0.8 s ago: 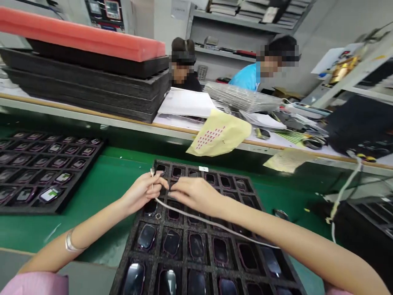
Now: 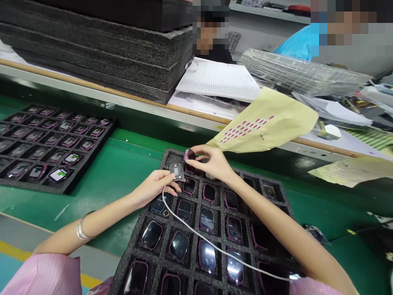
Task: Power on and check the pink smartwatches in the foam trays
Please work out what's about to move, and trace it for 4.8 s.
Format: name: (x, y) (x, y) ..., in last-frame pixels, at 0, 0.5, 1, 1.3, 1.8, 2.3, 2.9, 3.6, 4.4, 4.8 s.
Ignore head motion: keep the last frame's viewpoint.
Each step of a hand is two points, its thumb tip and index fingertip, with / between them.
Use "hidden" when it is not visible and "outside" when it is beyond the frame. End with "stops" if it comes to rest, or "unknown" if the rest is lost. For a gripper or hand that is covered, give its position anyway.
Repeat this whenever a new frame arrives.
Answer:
white charging cable with black dock: (209, 243) (202, 254) (204, 250) (203, 250) (204, 251) (204, 251) (206, 259) (206, 270) (211, 270) (214, 270)
pink smartwatch: (190, 157) (186, 184) (185, 193) (184, 193) (185, 193) (184, 198) (185, 202) (183, 208) (189, 206) (187, 198)
left hand: (181, 174)/(182, 181) (191, 189)/(192, 187) (191, 195)/(191, 192) (190, 195)/(191, 192) (191, 196)/(189, 197) (187, 203)/(186, 207) (188, 209)/(190, 210) (181, 215)/(174, 220) unknown
right hand: (183, 164)/(186, 158) (188, 193)/(182, 177) (185, 200)/(181, 182) (184, 201)/(181, 182) (184, 202)/(182, 184) (192, 202)/(181, 192) (194, 210)/(183, 194) (196, 217)/(183, 201) (194, 219)/(185, 195) (195, 214)/(186, 192)

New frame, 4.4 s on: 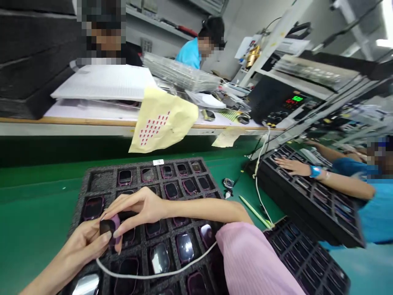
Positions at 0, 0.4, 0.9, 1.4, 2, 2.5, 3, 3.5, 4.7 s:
white charging cable with black dock: (154, 272) (155, 271) (143, 270) (143, 268) (154, 270) (168, 259) stops
pink smartwatch: (110, 228) (110, 219) (100, 217) (106, 209) (118, 214) (143, 213) (143, 213) (143, 213) (219, 167)
right hand: (119, 238)/(103, 218) (119, 232)/(106, 213) (109, 220)/(99, 207) (110, 218)/(103, 201) (122, 224)/(114, 207) (148, 200)/(141, 184) (145, 152)/(141, 145) (150, 151)/(144, 149) (212, 168)/(217, 164)

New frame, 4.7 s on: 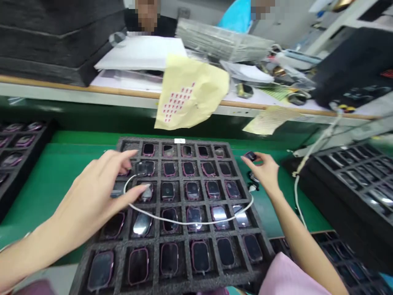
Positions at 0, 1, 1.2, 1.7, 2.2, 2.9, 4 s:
white charging cable with black dock: (181, 224) (188, 224) (181, 215) (192, 250) (194, 245) (191, 254) (194, 248)
pink smartwatch: (251, 157) (242, 169) stops
pink smartwatch: (149, 149) (149, 146) (150, 147) (158, 178) (160, 175) (158, 187) (159, 182)
right hand: (242, 156)/(249, 154) (146, 152)/(148, 147) (147, 155)/(149, 148) (155, 186)/(157, 167) (163, 183)/(156, 167) (158, 197)/(156, 177) (159, 188)/(155, 172)

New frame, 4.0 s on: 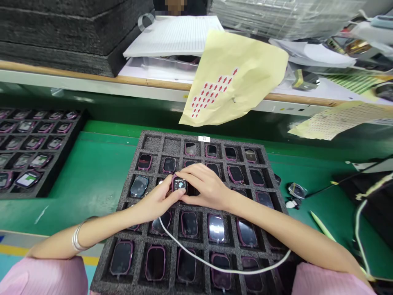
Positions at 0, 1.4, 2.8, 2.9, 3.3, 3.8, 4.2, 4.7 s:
white charging cable with black dock: (215, 267) (217, 276) (218, 276) (219, 276) (219, 279) (226, 285) stops
pink smartwatch: (179, 185) (173, 147) stops
pink smartwatch: (192, 149) (183, 184) (194, 149) stops
pink smartwatch: (211, 151) (211, 151) hidden hidden (214, 151) (194, 184) (195, 191) (195, 192)
left hand: (184, 191)/(186, 181) (192, 192)/(188, 186) (191, 201)/(192, 186) (191, 201)/(193, 186) (203, 204)/(201, 192) (204, 191)/(201, 186) (205, 197)/(201, 192) (204, 197)/(203, 191)
right hand: (180, 194)/(177, 175) (185, 194)/(181, 179) (195, 154)/(195, 142) (200, 154)/(200, 145) (212, 159)/(213, 150) (198, 194)/(193, 179) (196, 201)/(193, 182) (195, 202)/(193, 183)

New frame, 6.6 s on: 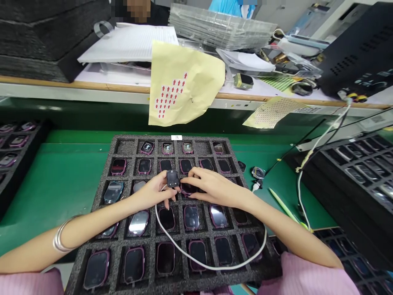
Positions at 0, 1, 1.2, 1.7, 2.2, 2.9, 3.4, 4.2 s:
white charging cable with black dock: (209, 268) (205, 267) (204, 265) (203, 259) (203, 256) (204, 258) (207, 261) (224, 277)
pink smartwatch: (188, 188) (175, 178) (173, 181) (170, 183) (171, 184) (173, 186) (176, 185) (204, 148)
left hand: (181, 192)/(178, 182) (181, 196)/(179, 180) (181, 199)/(180, 180) (177, 186)/(176, 182) (177, 188)/(177, 184) (179, 191)/(176, 189) (180, 195)/(179, 183) (201, 194)/(197, 188)
right hand: (192, 195)/(182, 183) (176, 186)/(173, 170) (176, 190)/(170, 173) (171, 188)/(169, 175) (170, 193)/(170, 177) (171, 194)/(172, 179) (176, 192)/(175, 176) (220, 154)/(215, 144)

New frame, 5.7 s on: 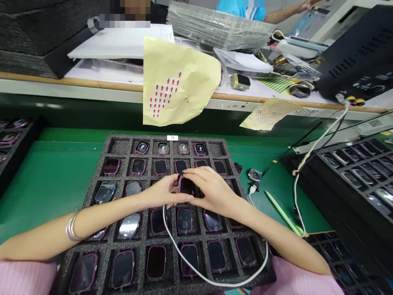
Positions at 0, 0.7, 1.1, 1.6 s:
white charging cable with black dock: (212, 283) (209, 279) (210, 277) (210, 274)

